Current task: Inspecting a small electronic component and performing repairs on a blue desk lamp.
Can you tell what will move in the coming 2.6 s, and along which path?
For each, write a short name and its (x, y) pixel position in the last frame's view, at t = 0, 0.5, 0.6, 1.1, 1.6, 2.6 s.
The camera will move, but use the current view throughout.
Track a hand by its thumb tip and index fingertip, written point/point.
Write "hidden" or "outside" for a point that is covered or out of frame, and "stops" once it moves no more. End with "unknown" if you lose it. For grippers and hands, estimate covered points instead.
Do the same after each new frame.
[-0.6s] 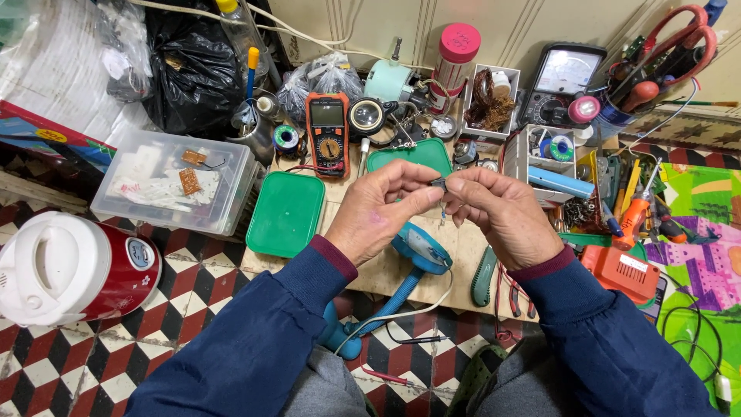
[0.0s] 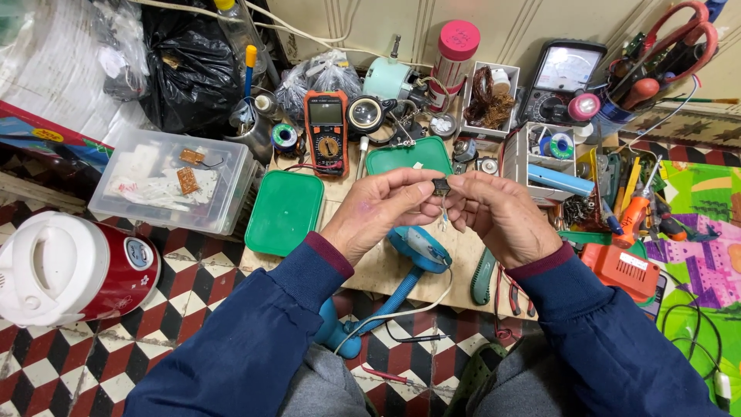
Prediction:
small black electronic component with wire leads: (440, 186) (435, 187) (430, 189) (427, 191) (421, 200) hidden
left hand: (424, 187)/(433, 176) (438, 209)/(430, 179) (436, 205)/(428, 180) (433, 207)/(424, 190) (422, 218)/(418, 194) (463, 207)/(464, 181)
right hand: (458, 179)/(450, 185) (457, 181)/(445, 186) (452, 184)/(439, 189) (452, 184)/(436, 190) (433, 188)/(423, 201) (484, 189)/(469, 195)

